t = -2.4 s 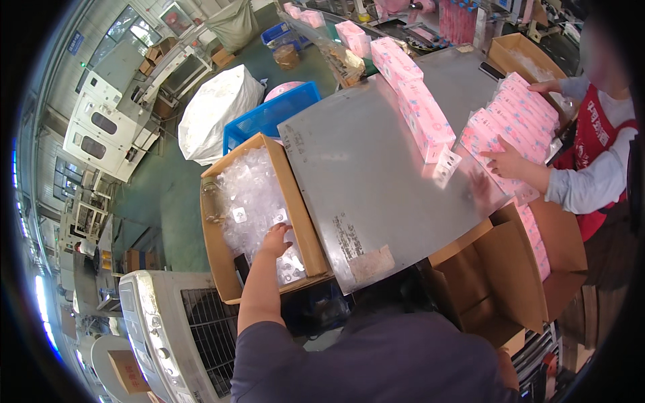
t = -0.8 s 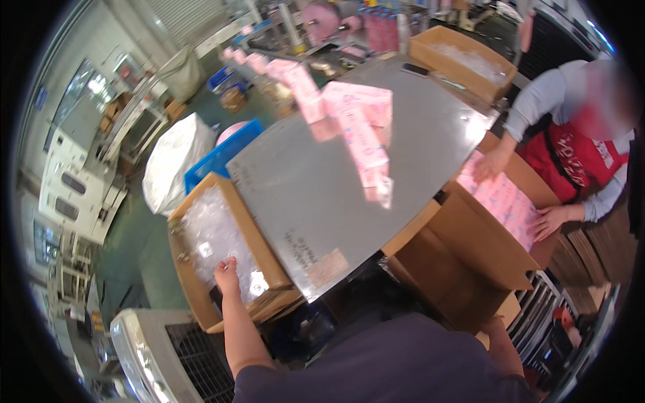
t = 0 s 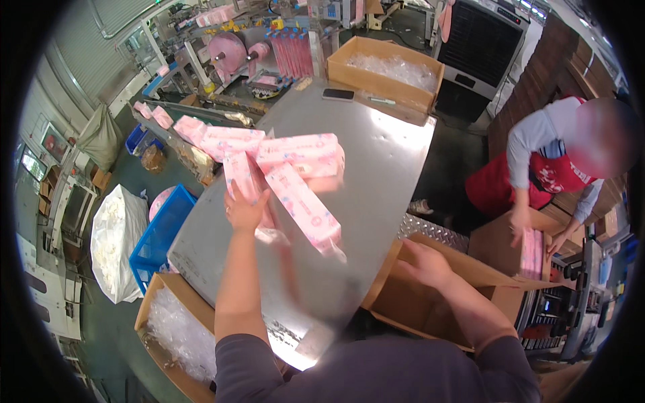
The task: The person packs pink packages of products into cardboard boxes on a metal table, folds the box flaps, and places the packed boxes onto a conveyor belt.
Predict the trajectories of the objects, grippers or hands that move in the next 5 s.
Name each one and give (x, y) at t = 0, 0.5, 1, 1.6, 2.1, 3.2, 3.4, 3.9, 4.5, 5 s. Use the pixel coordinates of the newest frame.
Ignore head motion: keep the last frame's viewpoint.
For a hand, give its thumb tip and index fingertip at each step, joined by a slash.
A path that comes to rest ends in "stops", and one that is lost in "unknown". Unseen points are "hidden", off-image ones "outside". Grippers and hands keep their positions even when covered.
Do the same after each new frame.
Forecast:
pink tissue package: (302, 207) (328, 203) (354, 204) (348, 208) (342, 235) (478, 266) (498, 325) (441, 307) hidden hidden
pink tissue package: (299, 154) (321, 146) (367, 181) (367, 188) (363, 214) (527, 262) (530, 328) (459, 314) hidden hidden
pink tissue package: (245, 186) (284, 196) (313, 201) (313, 201) (313, 201) (438, 262) (469, 314) (425, 300) hidden hidden
pink tissue package: (232, 141) (232, 141) (250, 137) (262, 159) (257, 196) (499, 231) (481, 295) (424, 289) hidden hidden
pink tissue package: (192, 129) (192, 129) (192, 129) (244, 177) (230, 233) (441, 225) (446, 285) (399, 281) hidden hidden
pink tissue package: hidden hidden (264, 164) (264, 164) (264, 164) (264, 164) (264, 164) (264, 164) (300, 173) (339, 183)
pink tissue package: hidden hidden hidden hidden (245, 150) (245, 150) (245, 150) (245, 150) (245, 150) (253, 161)
pink tissue package: hidden hidden hidden hidden hidden (226, 132) (226, 132) (226, 132) (226, 132) (229, 148)
left hand: (264, 193)/(232, 182) (322, 241)/(298, 212) (276, 169)/(269, 141) (283, 220)/(275, 211) (284, 221)/(273, 199) (328, 226)/(349, 241) (406, 254)/(406, 266) (376, 319)/(393, 301) (281, 190)/(268, 156) (233, 165)/(222, 166)
right hand: (403, 265)/(405, 240) (344, 174)/(357, 147) (360, 215)/(379, 183) (352, 218)/(360, 193) (349, 243)/(354, 215) (534, 235)/(501, 237) (535, 276)/(515, 281) (425, 336)/(427, 317) (402, 287)/(401, 277) (322, 183)/(344, 168)

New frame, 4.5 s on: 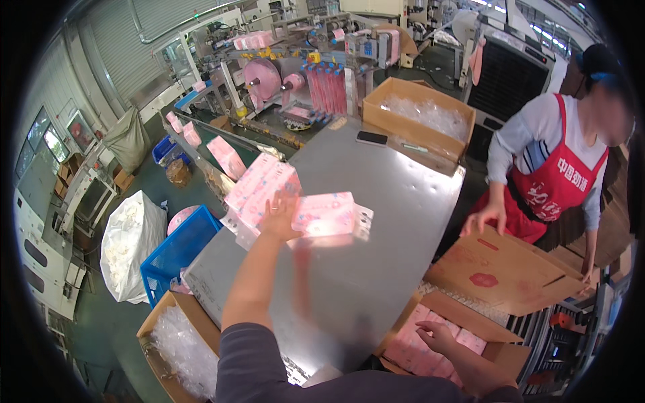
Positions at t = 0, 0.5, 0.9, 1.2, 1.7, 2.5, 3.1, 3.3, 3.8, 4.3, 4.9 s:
brown cardboard box: (448, 343) (448, 343) (448, 343) (448, 343) (448, 343) (448, 343) (448, 343) (448, 343) (448, 343) (469, 357) (475, 351)
pink tissue package: (324, 215) (362, 228) (397, 226) (398, 227) (392, 223) (393, 289) (534, 381) (489, 369) (491, 372) (495, 372) hidden
pink tissue package: (274, 193) (279, 200) (348, 220) (353, 223) (351, 222) (356, 299) (512, 378) (472, 362) (477, 367) (479, 365) hidden
pink tissue package: (252, 183) (257, 185) (322, 219) (325, 226) (325, 231) (325, 310) (467, 372) (446, 355) (456, 359) (456, 357) hidden
pink tissue package: (226, 157) (226, 157) (226, 157) (279, 193) (301, 218) (290, 302) (425, 356) (427, 339) (438, 349) (439, 348) hidden
pink tissue package: (192, 134) (192, 134) (192, 134) (192, 134) (250, 167) (257, 295) (405, 340) (419, 328) (430, 338) (422, 337) hidden
left hand: (306, 232)/(296, 197) (259, 201)/(247, 200) (320, 227)/(314, 222) (313, 221)/(305, 203) (289, 204)/(282, 205) (250, 286)/(273, 285) (394, 291)/(409, 306) (420, 317)/(411, 315) (419, 371)/(435, 354) (408, 351)/(403, 322) (438, 377)/(452, 353)
right hand: (416, 334)/(416, 324) (347, 229)/(369, 215) (374, 229)/(405, 210) (360, 236)/(372, 214) (360, 234)/(370, 212) (402, 282)/(386, 282) (552, 331)/(529, 334) (502, 351)/(490, 354) (471, 387)/(486, 366) (519, 366)/(531, 365) (475, 367)/(488, 356)

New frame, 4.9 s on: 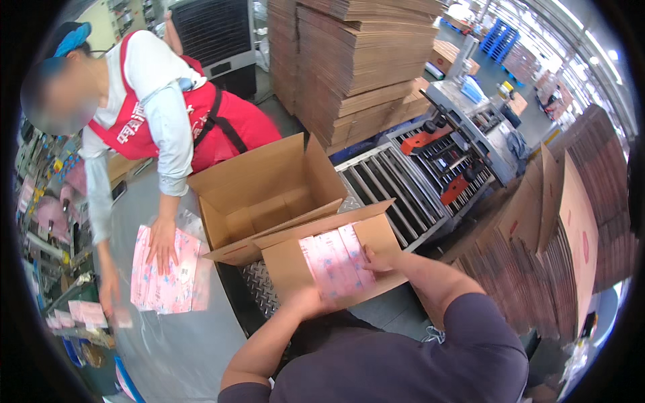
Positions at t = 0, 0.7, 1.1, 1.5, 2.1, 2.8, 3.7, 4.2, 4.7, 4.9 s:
brown cardboard box: (333, 260) (348, 256) (405, 178) (436, 166) (473, 161) (473, 161) hidden hidden hidden hidden
brown cardboard box: (579, 237) (579, 237) (579, 237) (579, 237) (579, 237) (397, 238) (321, 253) (322, 239) (344, 247) (303, 275)
left hand: (329, 307)/(316, 280) (299, 292)/(284, 288) (375, 203)/(356, 201) (385, 240)/(382, 242) (316, 273)/(317, 277) (313, 320)/(272, 285) (252, 285)/(244, 285) (381, 315)/(358, 301) (336, 266)/(311, 247) (261, 281)/(233, 280)
right hand: (360, 262)/(363, 242) (375, 250)/(369, 236) (407, 190)/(408, 177) (429, 171)/(432, 161) (546, 237)/(575, 228) (545, 258)/(553, 228) (406, 217)/(408, 214) (390, 262)/(392, 254) (387, 234)/(368, 222) (385, 195)/(379, 179)

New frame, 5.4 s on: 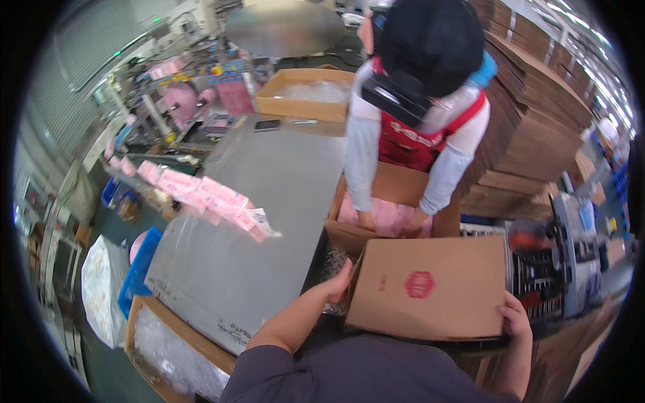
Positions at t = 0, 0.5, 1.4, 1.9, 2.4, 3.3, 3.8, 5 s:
brown cardboard box: (428, 287) (416, 297) (386, 286) (392, 273) (394, 267) (384, 287) (381, 273) (381, 273)
small clear plastic bag: hidden hidden hidden (196, 361) (208, 380) (397, 295) hidden hidden
left hand: (348, 261)/(365, 276) (354, 281)/(350, 272) (327, 298)/(328, 301) (208, 357)/(202, 356) (217, 376)/(216, 376) (357, 304)/(353, 295) (343, 306)/(335, 297) (240, 203)/(232, 191)
right hand: (496, 307)/(489, 293) (442, 292)/(459, 272) (455, 295)/(470, 274) (453, 294)/(462, 277) (459, 292)/(460, 282) (436, 302)/(458, 281) (419, 289)/(427, 276) (265, 236)/(269, 242)

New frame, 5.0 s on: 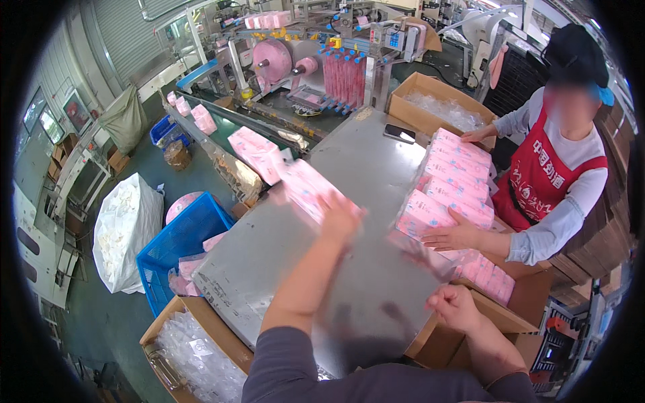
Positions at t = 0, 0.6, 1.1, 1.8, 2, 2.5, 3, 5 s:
pink tissue package: (317, 196) (389, 270) (400, 274) (417, 262) (427, 274) (428, 276) (430, 272) (539, 378)
pink tissue package: (257, 153) (307, 197) (370, 287) (384, 266) (395, 280) (396, 282) (398, 283) (515, 370)
pink tissue package: (204, 119) (204, 119) (204, 119) (351, 271) (360, 287) (362, 285) (362, 285) (489, 362)
pink tissue package: hidden (181, 117) (181, 117) (181, 117) (181, 117) (280, 175) (335, 297) (492, 354)
pink tissue package: hidden hidden hidden (178, 116) (178, 116) (178, 116) (178, 116) (480, 339)
left hand: (360, 225)/(352, 206) (343, 217)/(329, 203) (373, 275)/(358, 248) (375, 303)/(365, 284) (382, 330)/(375, 304) (333, 184)/(315, 170) (350, 341)/(346, 319) (451, 306)/(447, 311)
right hand: (427, 303)/(429, 309) (387, 290)/(389, 263) (380, 307)/(376, 283) (388, 281)/(386, 259) (396, 296)/(394, 273) (399, 296)/(398, 275) (400, 300)/(398, 278) (527, 365)/(520, 365)

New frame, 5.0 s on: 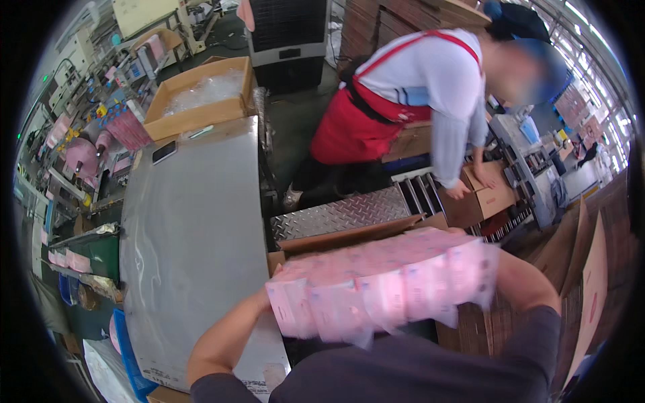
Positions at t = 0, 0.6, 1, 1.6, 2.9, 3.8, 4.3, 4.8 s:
pink tissue package: (469, 267) (401, 279) (398, 271) hidden hidden hidden hidden hidden
pink tissue package: (423, 277) (379, 283) (375, 276) hidden hidden hidden hidden hidden
pink tissue package: (381, 287) (358, 288) (351, 282) hidden hidden hidden hidden hidden
pink tissue package: (336, 300) (335, 289) (325, 286) hidden hidden hidden hidden hidden
pink tissue package: (292, 300) (311, 290) (304, 290) hidden hidden hidden hidden hidden
pink tissue package: (79, 262) (79, 262) (79, 262) (105, 281) (133, 298) (150, 300) (146, 292) (149, 284)
pink tissue package: hidden hidden hidden (80, 266) (80, 266) (199, 286) (197, 287) (200, 282)
pink tissue package: hidden hidden hidden (55, 271) (55, 271) (180, 299) (208, 295) (208, 295)
pink tissue package: hidden hidden hidden hidden (55, 274) (55, 274) (55, 274) (167, 294)
left hand: (281, 268)/(292, 269) (332, 326)/(335, 299) (308, 290)/(301, 274) (182, 262)/(160, 255) (176, 250)/(156, 237) (216, 299)/(190, 282) (171, 257)/(149, 247) (202, 312)/(187, 297)
right hand: (436, 263)/(429, 266) (389, 315)/(375, 298) (377, 291)/(366, 280) (268, 292)/(263, 285) (222, 284)/(209, 261) (229, 290)/(215, 268) (233, 292)/(221, 268) (234, 288)/(220, 264)

